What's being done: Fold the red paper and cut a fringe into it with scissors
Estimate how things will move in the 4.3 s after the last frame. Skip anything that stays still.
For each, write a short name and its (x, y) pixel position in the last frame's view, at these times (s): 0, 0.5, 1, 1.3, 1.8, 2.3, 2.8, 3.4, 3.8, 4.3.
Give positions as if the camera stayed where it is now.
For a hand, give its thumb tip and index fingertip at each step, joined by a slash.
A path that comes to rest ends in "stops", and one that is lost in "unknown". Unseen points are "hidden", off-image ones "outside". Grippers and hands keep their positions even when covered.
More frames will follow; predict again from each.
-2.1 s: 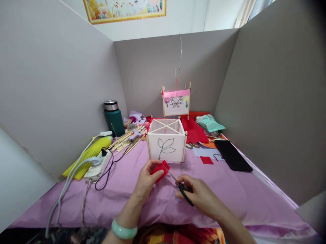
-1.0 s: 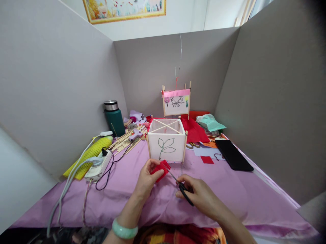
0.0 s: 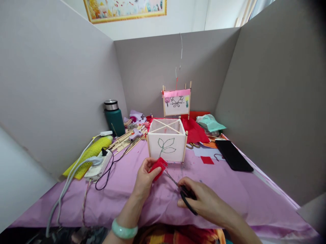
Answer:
right hand: (180, 204)/(181, 194) (177, 195)/(179, 189) (177, 195)/(178, 190) (177, 194)/(178, 190) (177, 196)/(178, 191) (176, 194)/(177, 190) (177, 195)/(177, 189) (177, 194)/(177, 190) (178, 195)/(179, 189) (178, 201)/(180, 193)

